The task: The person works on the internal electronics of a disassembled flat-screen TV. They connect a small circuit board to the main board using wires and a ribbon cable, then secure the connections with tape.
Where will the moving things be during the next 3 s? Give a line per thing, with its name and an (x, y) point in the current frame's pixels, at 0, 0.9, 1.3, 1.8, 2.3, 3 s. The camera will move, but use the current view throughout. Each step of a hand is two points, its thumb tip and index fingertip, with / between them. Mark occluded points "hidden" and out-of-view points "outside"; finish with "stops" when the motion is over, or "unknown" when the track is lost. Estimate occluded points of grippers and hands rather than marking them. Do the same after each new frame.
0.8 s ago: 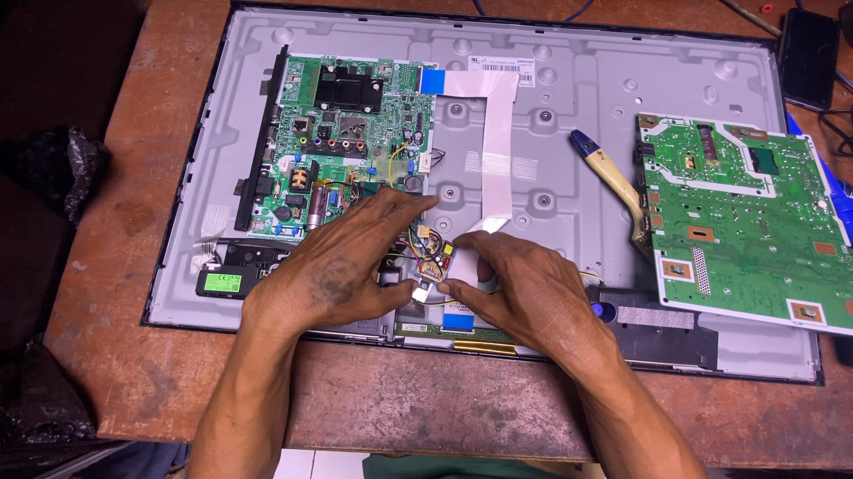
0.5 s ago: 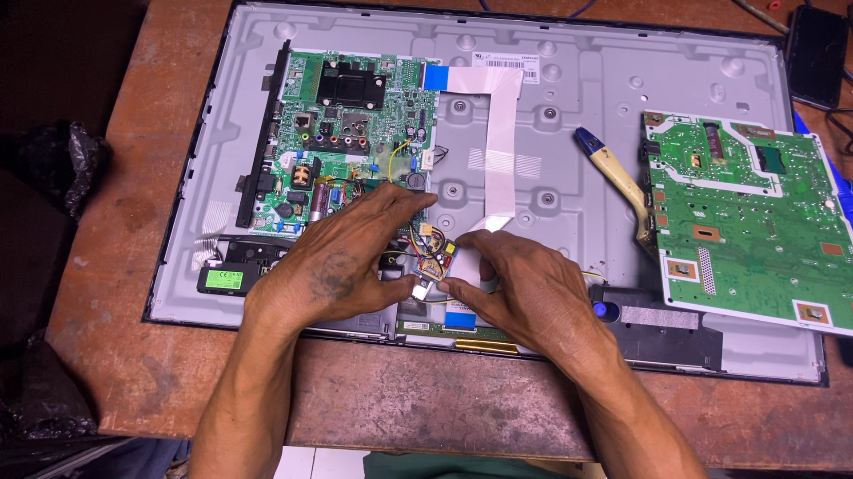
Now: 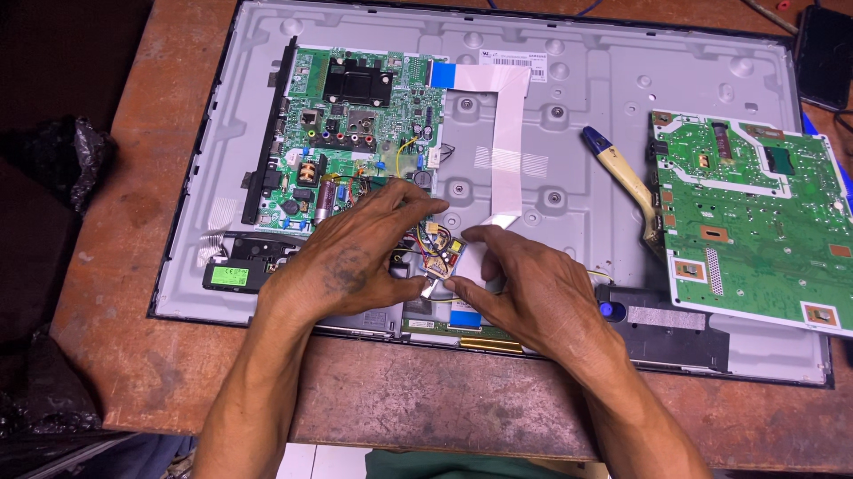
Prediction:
yellow and black wire: (597, 274) (472, 257) (511, 244) stops
left hand: (420, 287)/(441, 212) (423, 285)/(441, 268) (419, 277)/(446, 260) (422, 280)/(452, 243) (416, 285)/(463, 237) (434, 286)/(465, 241)
right hand: (458, 284)/(468, 240) (457, 266)/(464, 254) (445, 300)/(436, 292) (445, 345)/(420, 296) (442, 360)/(422, 301) (439, 350)/(418, 296)

